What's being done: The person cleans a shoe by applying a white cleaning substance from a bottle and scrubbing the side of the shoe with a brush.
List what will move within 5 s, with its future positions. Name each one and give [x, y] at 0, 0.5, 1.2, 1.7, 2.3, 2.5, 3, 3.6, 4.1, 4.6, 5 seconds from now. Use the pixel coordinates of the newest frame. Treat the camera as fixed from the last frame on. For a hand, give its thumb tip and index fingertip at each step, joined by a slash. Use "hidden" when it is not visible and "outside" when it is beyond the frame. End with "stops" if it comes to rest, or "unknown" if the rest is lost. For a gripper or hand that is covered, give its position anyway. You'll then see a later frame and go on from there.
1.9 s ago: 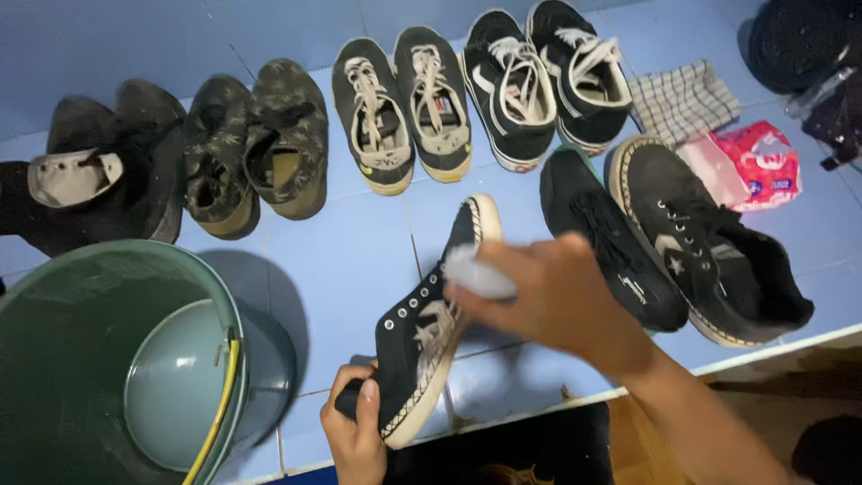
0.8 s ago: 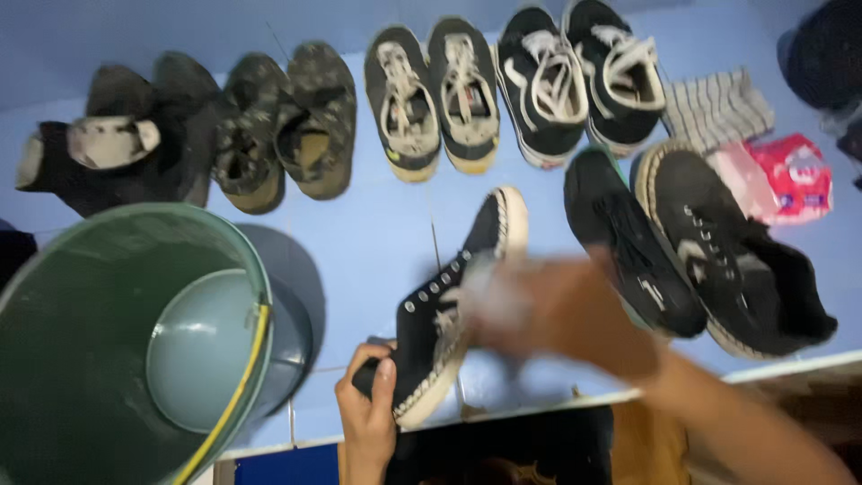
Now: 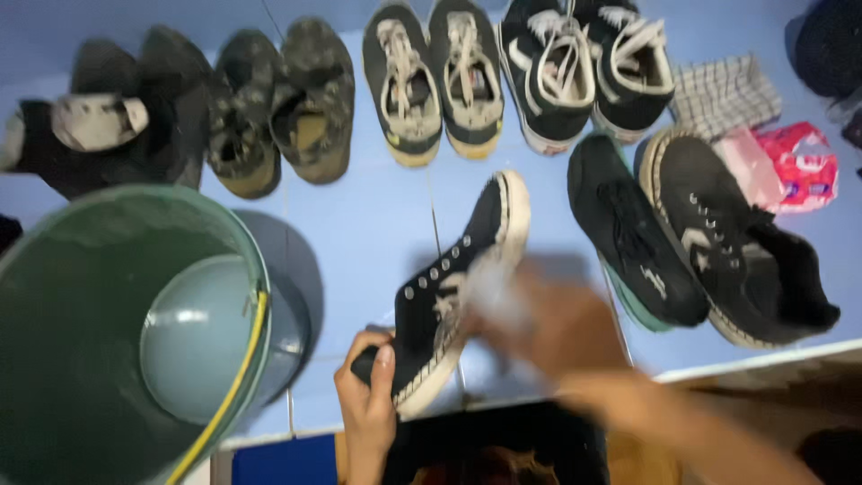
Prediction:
black laceless sneaker with star logo: [444, 299] [443, 296] [441, 298] [449, 302] [442, 301] [450, 302] [448, 303] [444, 319] [444, 316] [442, 323] [438, 312]
white scrubbing brush: [493, 294] [505, 291] [504, 283] [492, 299] [537, 207] [514, 262] [528, 241] [529, 304] [550, 215] [517, 296] [542, 227]
left hand: [384, 356]/[396, 358] [381, 352]/[395, 353] [379, 353]/[392, 360] [385, 358]/[395, 355] [380, 356]/[393, 355] [387, 355]/[399, 356] [386, 356]/[398, 359] [367, 352]/[367, 371] [372, 344]/[375, 366] [372, 344]/[369, 371] [368, 339]/[356, 373]
right hand: [486, 332]/[492, 290] [490, 356]/[501, 340] [495, 316]/[514, 274] [479, 324]/[471, 301] [507, 225]/[537, 226] [497, 286]/[514, 269] [502, 257]/[550, 257] [504, 328]/[537, 312] [534, 213]/[566, 226] [494, 311]/[516, 299] [532, 218]/[553, 239]

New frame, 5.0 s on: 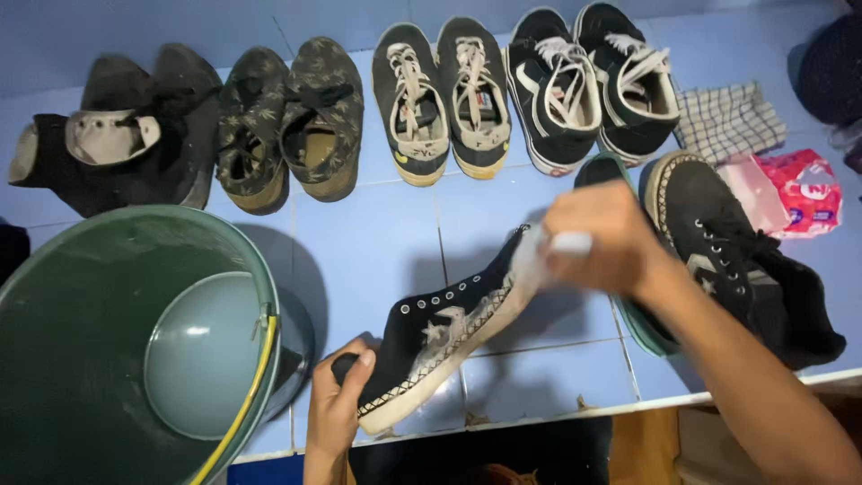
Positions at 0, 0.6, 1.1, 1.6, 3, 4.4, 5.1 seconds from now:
white scrubbing brush: [548, 251] [529, 310] [536, 289] [553, 250] [549, 228] [550, 221] [522, 319]
left hand: [371, 356]/[358, 391] [379, 361]/[380, 387] [375, 364]/[375, 383] [372, 360]/[362, 391] [372, 355]/[356, 392] [369, 352]/[352, 388] [381, 361]/[373, 388]
right hand: [539, 242]/[560, 262] [513, 332]/[522, 312] [539, 307]/[584, 306] [537, 266]/[558, 252] [546, 216]/[581, 232] [541, 213]/[584, 222] [489, 350]/[525, 336]

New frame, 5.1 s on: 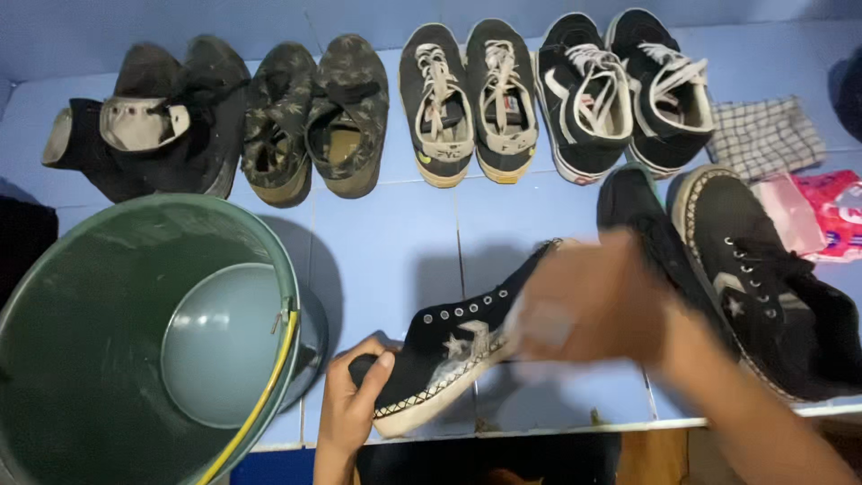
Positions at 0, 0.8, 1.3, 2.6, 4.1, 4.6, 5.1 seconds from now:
black laceless sneaker with star logo: [458, 344] [451, 325] [456, 327] [454, 320] [444, 326] [442, 317] [458, 329]
white scrubbing brush: [536, 323] [527, 301] [503, 353] [560, 301] [516, 326] [541, 216] [527, 323]
left hand: [390, 359]/[381, 386] [380, 354]/[369, 384] [382, 353]/[370, 388] [383, 354]/[372, 385] [374, 354]/[368, 387] [375, 351]/[374, 378] [387, 353]/[380, 379]
right hand: [502, 354]/[539, 341] [502, 332]/[537, 333] [457, 389]/[495, 411] [545, 290]/[560, 300] [495, 330]/[525, 332] [527, 214]/[557, 219] [515, 325]/[551, 328]

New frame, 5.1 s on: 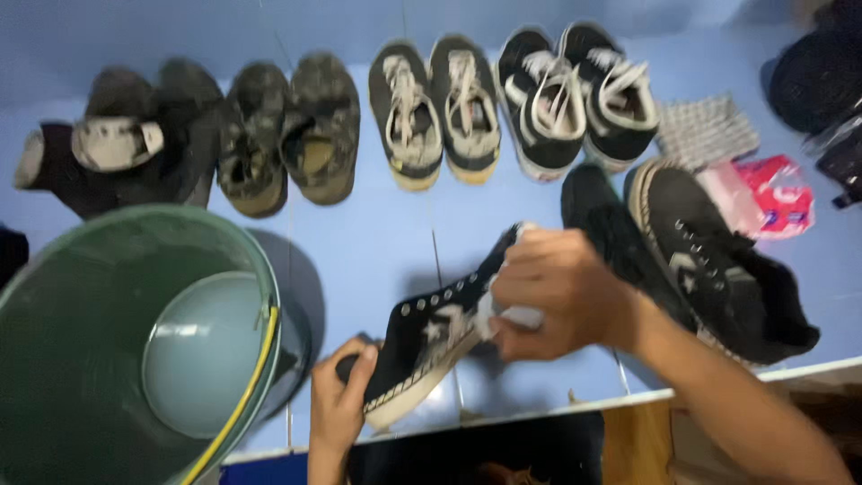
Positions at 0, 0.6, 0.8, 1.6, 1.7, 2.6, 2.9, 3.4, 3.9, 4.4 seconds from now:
black laceless sneaker with star logo: [442, 330] [440, 324] [437, 316] [446, 326] [443, 326] [446, 327] [444, 318] [439, 315] [439, 312] [451, 316]
white scrubbing brush: [504, 315] [517, 274] [524, 209] [540, 215] [537, 217] [521, 269] [501, 289] [484, 346] [493, 306] [485, 328]
left hand: [372, 356]/[367, 382] [372, 358]/[372, 376] [368, 351]/[361, 383] [373, 350]/[366, 381] [372, 350]/[361, 382] [375, 350]/[371, 377] [376, 347]/[363, 381] [367, 347]/[357, 386] [368, 349]/[382, 367] [392, 372]/[394, 378]
right hand: [493, 318]/[526, 319] [498, 301]/[515, 273] [518, 192]/[546, 211] [533, 198]/[569, 207] [543, 195]/[568, 209] [521, 270]/[543, 283] [493, 296]/[522, 308] [465, 377]/[481, 395] [488, 339]/[496, 342] [502, 343]/[506, 333]

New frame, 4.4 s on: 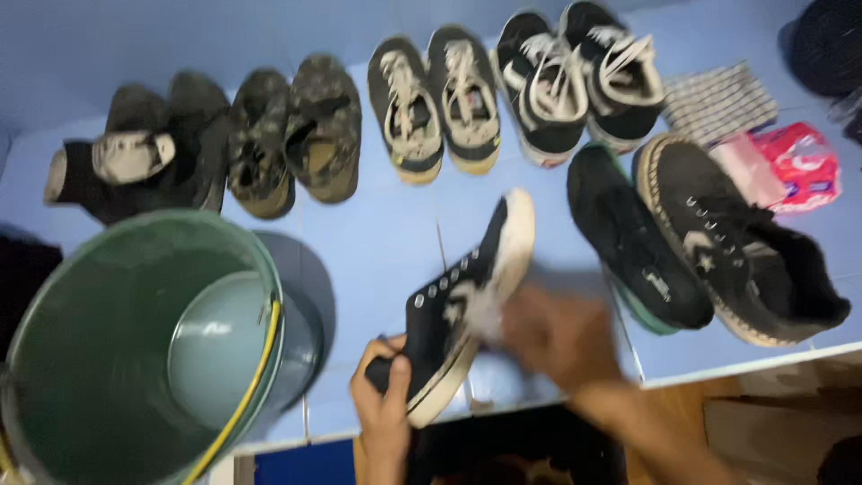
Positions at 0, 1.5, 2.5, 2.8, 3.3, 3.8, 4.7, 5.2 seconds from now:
black laceless sneaker with star logo: [458, 307] [459, 296] [455, 280] [451, 282] [448, 284] [451, 282] [444, 286] [450, 289]
white scrubbing brush: [490, 317] [489, 380] [477, 375] [475, 348] [460, 365] [464, 368] [466, 301] [468, 353]
left hand: [401, 364]/[404, 370] [392, 362]/[424, 364] [375, 370]/[409, 367] [370, 364]/[430, 354] [372, 357]/[410, 387] [376, 347]/[419, 378] [374, 345]/[400, 385] [374, 352]/[404, 390]
right hand: [507, 331]/[512, 321] [482, 401]/[495, 402] [465, 433]/[518, 426] [468, 392]/[495, 378] [467, 457]/[492, 439] [467, 444]/[478, 409] [471, 320]/[487, 313] [456, 414]/[496, 404]

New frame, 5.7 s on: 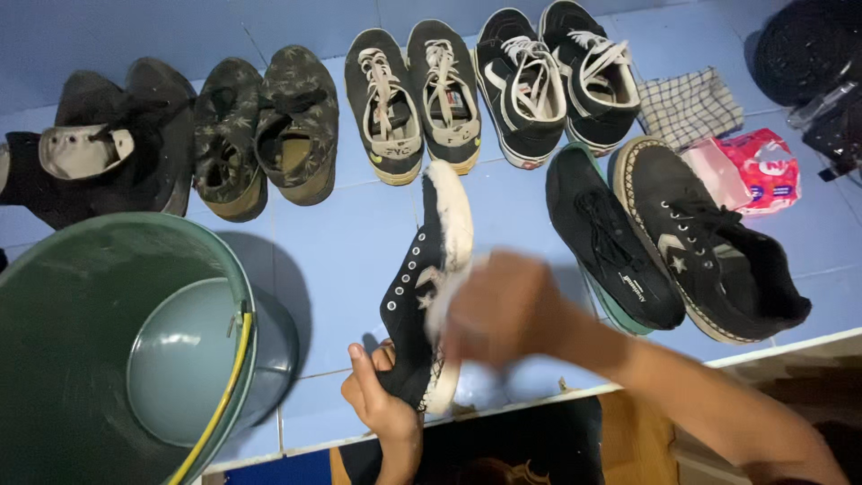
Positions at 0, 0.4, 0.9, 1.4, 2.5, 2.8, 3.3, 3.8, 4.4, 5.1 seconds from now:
white scrubbing brush: [448, 302] [447, 369] [468, 311] [454, 373] [461, 251] [445, 288] [463, 302] [437, 394] [441, 369] [459, 314]
left hand: [351, 359]/[382, 399] [355, 355]/[384, 391] [353, 356]/[391, 391] [348, 355]/[379, 391] [365, 353]/[410, 364] [367, 352]/[409, 358] [361, 357]/[394, 348] [351, 355]/[381, 390] [357, 353]/[401, 363] [360, 354]/[398, 382]
right hand: [438, 336]/[466, 336] [452, 452]/[476, 416] [462, 327]/[491, 332] [459, 441]/[479, 405] [480, 252]/[499, 278] [457, 301]/[486, 311] [458, 365]/[492, 357] [438, 448]/[466, 434] [451, 431]/[477, 415] [468, 374]/[496, 367]

